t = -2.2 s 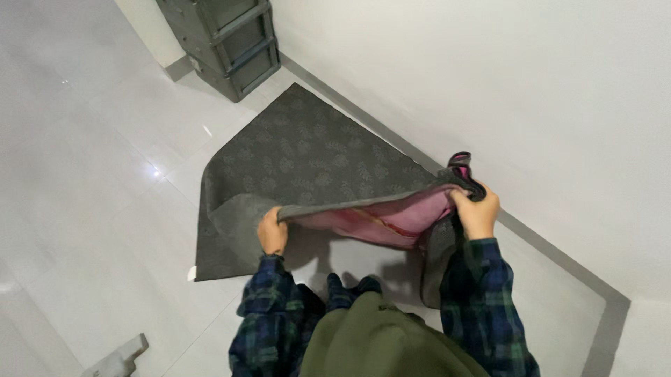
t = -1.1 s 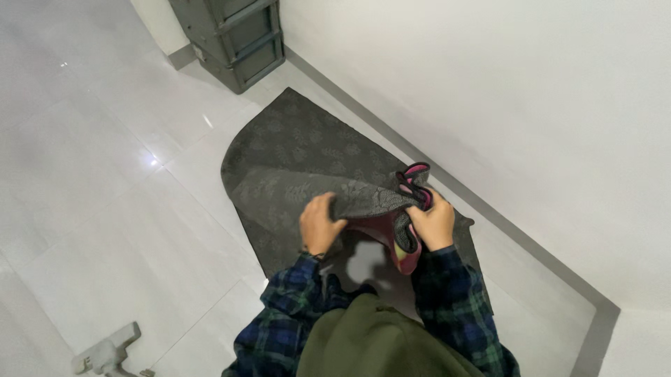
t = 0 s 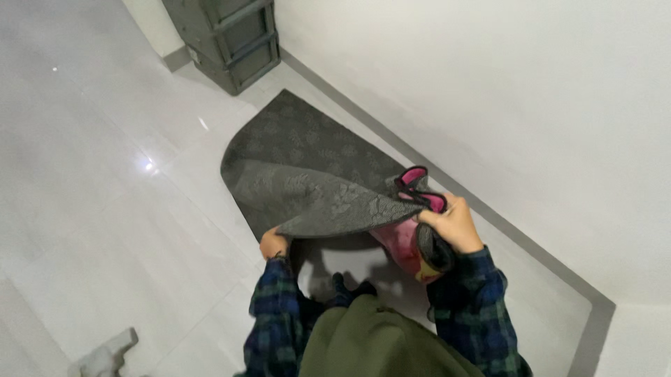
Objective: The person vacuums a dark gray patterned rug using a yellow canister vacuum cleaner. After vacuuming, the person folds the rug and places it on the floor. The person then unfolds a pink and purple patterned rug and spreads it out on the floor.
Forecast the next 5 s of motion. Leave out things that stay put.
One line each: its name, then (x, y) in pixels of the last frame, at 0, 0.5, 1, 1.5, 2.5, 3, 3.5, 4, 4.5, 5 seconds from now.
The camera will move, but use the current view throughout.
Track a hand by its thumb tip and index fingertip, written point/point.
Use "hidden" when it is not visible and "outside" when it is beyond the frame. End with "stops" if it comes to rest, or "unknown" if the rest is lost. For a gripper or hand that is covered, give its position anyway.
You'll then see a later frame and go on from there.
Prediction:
pink marbled rug with dark gray backing: (325, 188) (326, 193) (341, 212) (363, 225) (347, 224) (347, 224) (347, 224) (362, 215) (365, 240) (355, 233)
left hand: (281, 230)/(280, 224) (189, 197)/(188, 190) (265, 125)/(255, 125) (327, 133)/(315, 133) (390, 201)/(394, 190) (370, 271)/(369, 259) (351, 331)/(351, 311) (381, 326)/(391, 320) (403, 292)/(404, 290) (448, 339)/(439, 307)
right hand: (420, 215)/(415, 200) (439, 220)/(435, 215) (466, 207)/(467, 211) (507, 247)/(510, 249) (492, 249)/(516, 256) (456, 325)/(477, 332) outside (419, 374)/outside outside/(427, 376) (461, 295)/(456, 295)

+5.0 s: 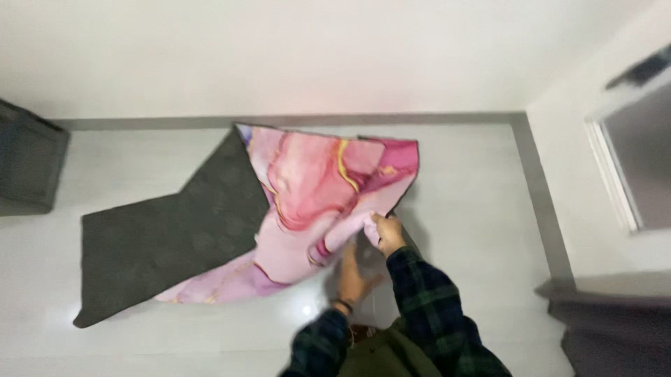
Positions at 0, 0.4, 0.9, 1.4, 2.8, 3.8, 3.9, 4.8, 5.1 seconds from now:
pink marbled rug with dark gray backing: (273, 215) (273, 214) (291, 209) (289, 210) (317, 230) (321, 236) (324, 236) (301, 263) (305, 234)
left hand: (375, 262)/(352, 239) (370, 237)/(356, 228) (322, 259)/(319, 254) (326, 319)/(319, 308) outside (417, 351)/(410, 350) (431, 363)/(424, 362) outside outside
right hand: (371, 211)/(370, 214) (367, 181)/(363, 183) (403, 187)/(399, 186) (384, 187)/(378, 193) (441, 112)/(431, 98) (443, 231)/(446, 234) (442, 246)/(441, 251) (424, 176)/(422, 181) (412, 97)/(411, 96)

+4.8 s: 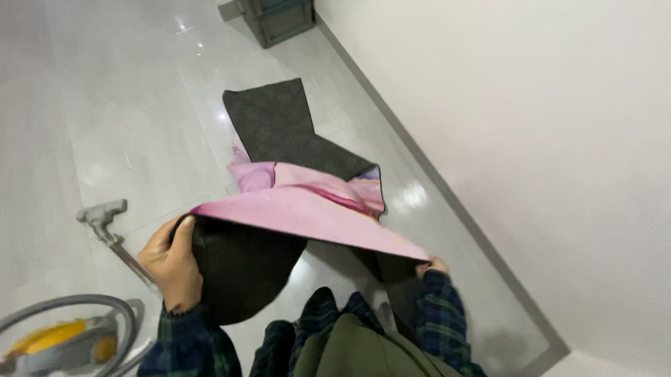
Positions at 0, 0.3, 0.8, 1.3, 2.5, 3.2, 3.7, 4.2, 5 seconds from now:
pink marbled rug with dark gray backing: (304, 209) (329, 187) (333, 170) (341, 120) (329, 204) (337, 185) (340, 194) (311, 161) (321, 167)
left hand: (189, 220)/(186, 215) (207, 191)/(204, 192) (187, 170)/(182, 176) (101, 152)/(104, 152) (182, 295)/(175, 298) (225, 305)/(216, 300) (206, 284)/(200, 279) (336, 166)/(338, 157) (336, 187)/(332, 182)
right hand: (434, 243)/(431, 250) (483, 179)/(486, 183) (485, 160)/(485, 157) (512, 76)/(529, 49) (487, 139)/(488, 133) (493, 95)/(490, 95) (492, 131)/(514, 114) (357, 179)/(356, 162) (369, 179)/(365, 129)

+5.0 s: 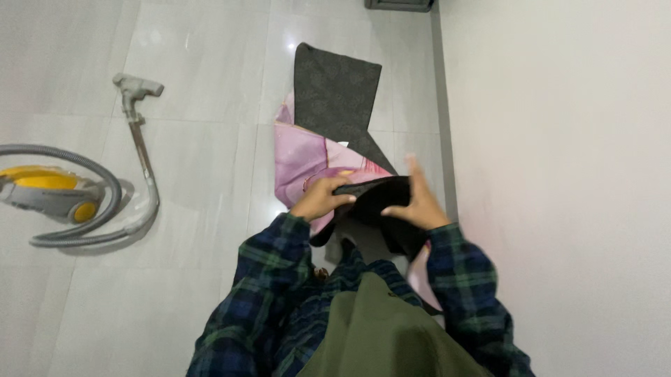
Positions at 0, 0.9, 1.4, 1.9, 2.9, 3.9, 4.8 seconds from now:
pink marbled rug with dark gray backing: (346, 173) (357, 159) (362, 122) (383, 106) (401, 30) (401, 70) (381, 50)
left hand: (350, 200)/(349, 192) (318, 186)/(320, 175) (374, 149)/(371, 146) (387, 133)/(387, 112) (416, 8)/(419, 6) (366, 40)/(368, 38) (397, 77)/(390, 73)
right hand: (386, 210)/(410, 160) (459, 158)/(464, 155) (411, 163)/(453, 131) (418, 109)/(418, 106) (420, 36)/(434, 32) (474, 67)/(475, 73) (438, 9)/(436, 20)

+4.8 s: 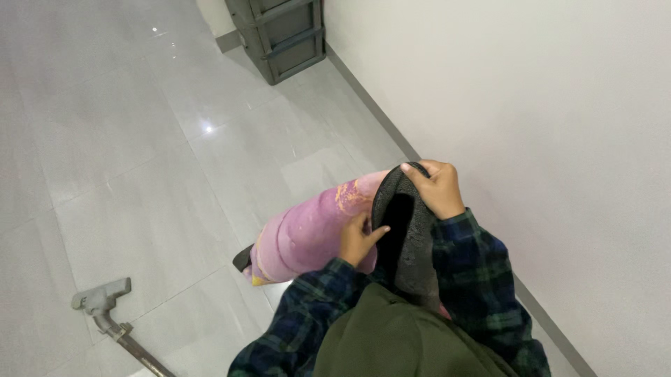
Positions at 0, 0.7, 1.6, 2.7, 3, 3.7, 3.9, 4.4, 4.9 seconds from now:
pink marbled rug with dark gray backing: (356, 220) (387, 227) (390, 221) (380, 132) (363, 119) (333, 120) (334, 118) (350, 108) (347, 106)
left hand: (385, 227)/(372, 221) (294, 212)/(291, 207) (396, 217)/(378, 187) (363, 82)/(355, 68) (379, 133)/(345, 91) (333, 119)/(337, 110) (314, 106)/(317, 100) (312, 62)/(312, 60) (355, 51)/(357, 54)
right hand: (404, 167)/(404, 172) (478, 185)/(483, 187) (437, 155)/(434, 164) (447, 86)/(436, 99) (409, 71)/(405, 90) (377, 69)/(373, 80) (383, 72)/(380, 81) (421, 71)/(428, 77) (347, 77)/(366, 57)

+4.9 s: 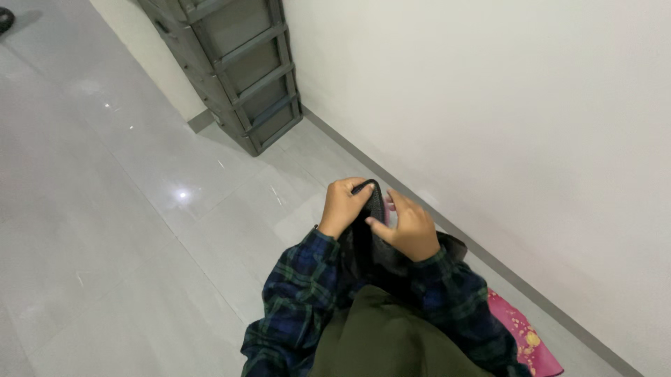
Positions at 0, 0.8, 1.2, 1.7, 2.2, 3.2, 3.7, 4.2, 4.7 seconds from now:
pink marbled rug with dark gray backing: (377, 246) (380, 242) (382, 247) (378, 249) (341, 240) (335, 201) (374, 155) (401, 126) (388, 105)
left hand: (371, 184)/(371, 183) (358, 258)/(352, 252) (307, 251)/(307, 246) (350, 231)/(345, 227) (332, 230)/(327, 214) (237, 129)/(234, 124) (289, 79)/(286, 76) (326, 23)/(323, 20) outside
right hand: (373, 219)/(387, 193) (432, 175)/(428, 171) (449, 195)/(446, 191) (405, 233)/(417, 196) (349, 224)/(354, 218) (404, 194)/(411, 195) (438, 145)/(441, 148) (482, 107)/(494, 117) (506, 70)/(520, 89)

